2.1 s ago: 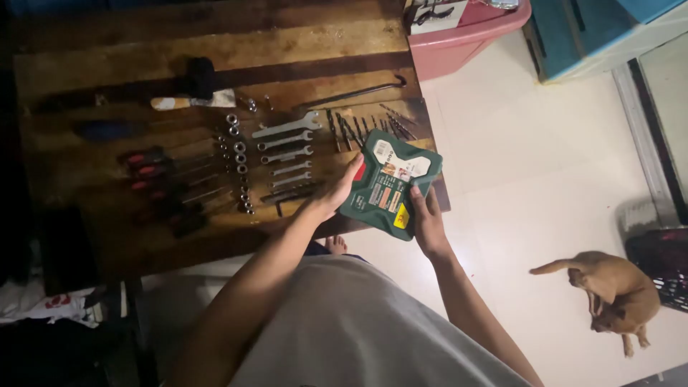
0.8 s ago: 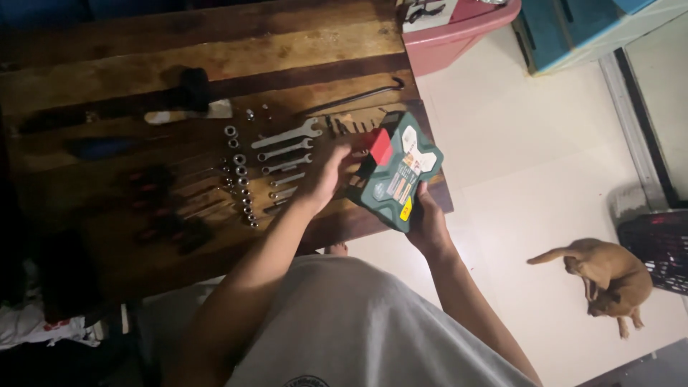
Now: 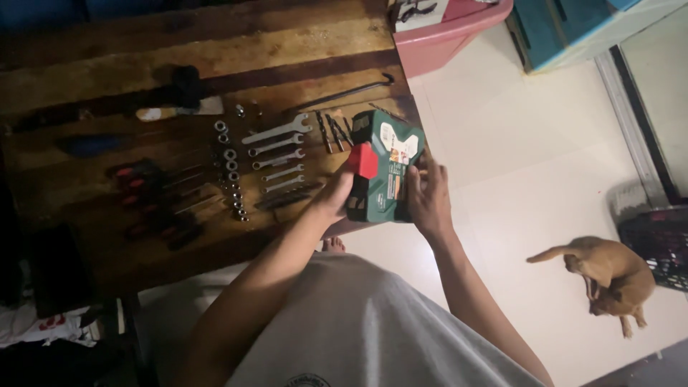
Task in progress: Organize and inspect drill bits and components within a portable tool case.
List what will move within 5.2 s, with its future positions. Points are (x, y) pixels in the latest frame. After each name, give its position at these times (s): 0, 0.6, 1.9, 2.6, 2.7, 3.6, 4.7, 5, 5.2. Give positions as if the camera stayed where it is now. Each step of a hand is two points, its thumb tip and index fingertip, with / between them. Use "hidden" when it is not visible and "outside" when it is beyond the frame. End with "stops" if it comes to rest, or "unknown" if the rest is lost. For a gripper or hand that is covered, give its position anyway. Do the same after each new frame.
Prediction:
green Bosch bit case with red latch: (385, 168) (397, 175) (404, 189) (400, 203) (399, 203) (397, 202) (393, 196) stops
left hand: (362, 148)/(388, 154) (386, 159)/(403, 159) (340, 179)/(352, 171) (342, 207)/(331, 201) (342, 208)/(330, 202) (340, 205)/(332, 207) (335, 197)/(329, 200) (333, 195)/(325, 196) (332, 193)/(324, 194)
right hand: (412, 168)/(422, 149) (385, 184)/(406, 159) (477, 181)/(463, 181) (467, 187)/(448, 183) (467, 185)/(449, 183) (473, 189)/(457, 187) (460, 188)/(449, 189) stops

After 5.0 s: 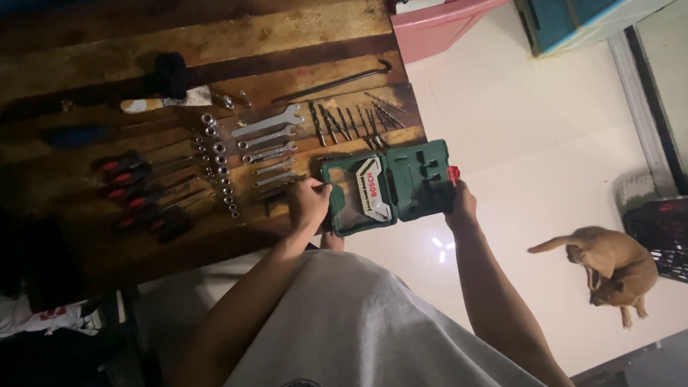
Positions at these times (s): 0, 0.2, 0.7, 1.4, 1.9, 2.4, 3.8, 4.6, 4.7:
strip of screwdriver bits: (332, 157) (332, 157) (340, 150) (351, 140) (392, 158) (427, 174) stops
left hand: (331, 186)/(323, 187) (330, 184)/(322, 185) (339, 157)/(336, 147) (337, 139)/(337, 139) (409, 174)/(410, 174) (395, 190)/(404, 155) (394, 198)/(401, 158) (393, 200)/(407, 160) (393, 198)/(407, 158)
right hand: (460, 179)/(449, 180) (459, 178)/(447, 179) (467, 190)/(455, 192) (475, 186)/(481, 184) (410, 193)/(413, 185) (425, 189)/(426, 188) (418, 192)/(427, 186) stops

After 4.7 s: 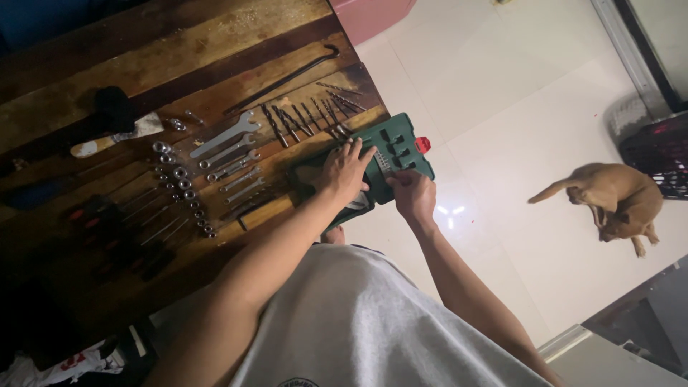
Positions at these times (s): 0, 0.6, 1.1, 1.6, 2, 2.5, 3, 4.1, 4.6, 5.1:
left hand: (368, 189)/(374, 146) (366, 189)/(374, 146) (367, 187)/(374, 148) (366, 186)/(373, 146) (366, 185)/(373, 146) (366, 187)/(373, 147) (364, 182)/(367, 142) (362, 175)/(369, 144) stops
right hand: (391, 180)/(397, 174) (390, 181)/(394, 178) (390, 180)/(393, 175) (388, 178)/(397, 175) (387, 178)/(396, 175) (387, 178)/(397, 173) (385, 169)/(391, 160) (386, 167)/(385, 154) (380, 159)/(378, 148) (381, 162)/(376, 149)

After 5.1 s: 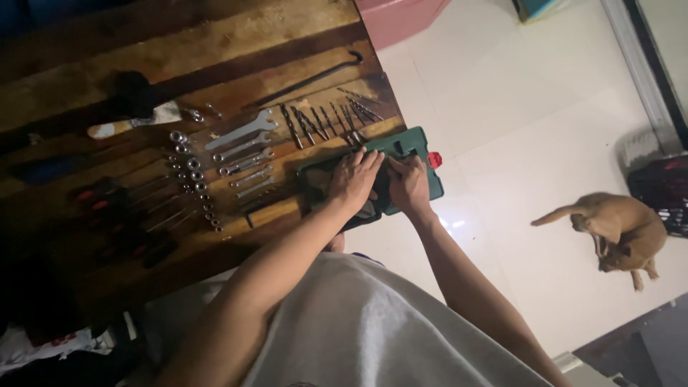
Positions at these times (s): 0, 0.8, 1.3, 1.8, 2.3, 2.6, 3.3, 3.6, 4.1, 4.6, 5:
small metal nut driver bit: (348, 140) hidden hidden (346, 143) (348, 153) (387, 184) (405, 196) (404, 195) (403, 195) (400, 195) hidden
left hand: (370, 185)/(379, 152) (343, 142)/(342, 140) (346, 144)/(344, 135) (345, 143)/(340, 139) (352, 153)/(345, 153) (384, 183)/(375, 182) (382, 210)/(386, 189) stops
right hand: (392, 172)/(389, 158) (368, 192)/(366, 183) (379, 189)/(377, 182) (380, 187)/(377, 182) (389, 184)/(384, 179) (398, 185)/(394, 184) (408, 194)/(406, 192) (406, 194)/(406, 192) (403, 195)/(406, 194) (397, 198)/(405, 194) (396, 201)/(408, 192)

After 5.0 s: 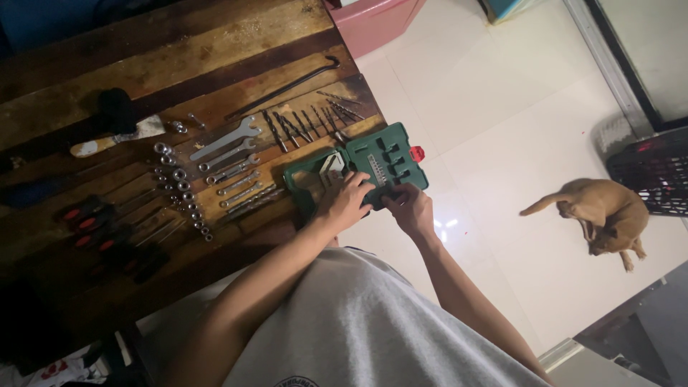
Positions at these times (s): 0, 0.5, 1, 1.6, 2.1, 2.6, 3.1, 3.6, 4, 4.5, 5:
small metal nut driver bit: (339, 138) (339, 138) (339, 138) (339, 138) (339, 138) (330, 141) (321, 145) (327, 143) (352, 162) (385, 175) (388, 156)
left hand: (371, 208)/(372, 188) (353, 179)/(352, 172) (331, 151)/(329, 147) (332, 146)/(334, 136) (333, 147)/(334, 134) (330, 139)/(330, 139) (328, 152)/(321, 144) (330, 148)/(324, 143) (352, 163)/(348, 157) (385, 182)/(382, 176) (385, 161)/(383, 157)
right hand: (385, 199)/(396, 190) (376, 192)/(383, 190) (345, 189)/(348, 180) (346, 181)/(347, 167) (349, 180)/(349, 170) (351, 180)/(351, 170) (354, 132)/(354, 131) (355, 140)/(358, 134) (364, 180)/(363, 168) (382, 184)/(381, 189) (402, 181)/(402, 180)

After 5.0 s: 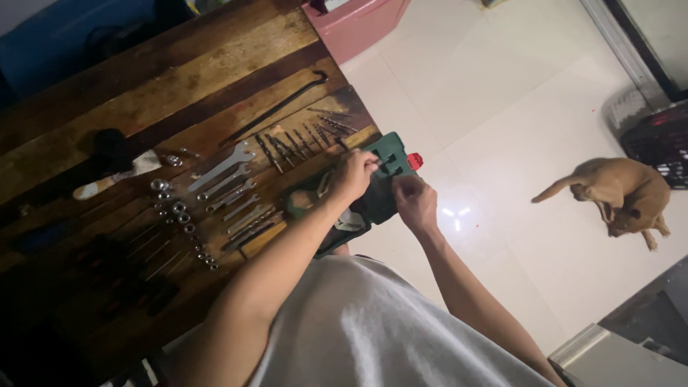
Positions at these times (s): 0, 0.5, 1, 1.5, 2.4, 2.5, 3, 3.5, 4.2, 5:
small metal nut driver bit: (377, 162) (390, 155) (389, 155) (388, 154) hidden hidden hidden hidden (382, 157) (382, 157)
small metal nut driver bit: (342, 144) (342, 144) (342, 144) (342, 144) (342, 144) (343, 145) (350, 150) (352, 167) (354, 192) (394, 187)
left hand: (377, 165)/(375, 161) (389, 158)/(387, 153) (388, 157)/(386, 154) (386, 155)/(385, 153) (323, 187)/(321, 181) (322, 190)/(320, 183) (319, 195)/(320, 190) (317, 197)/(317, 193) (341, 195)/(339, 193) (396, 191)/(393, 185)
right hand: (396, 184)/(396, 183) (402, 188)/(403, 185) (402, 188)/(401, 184) (401, 187)/(400, 184) (349, 156)/(350, 154) (346, 152)/(350, 150) (341, 154)/(346, 148) (345, 150)/(351, 150) (355, 207)/(354, 203) (402, 211)/(399, 210)

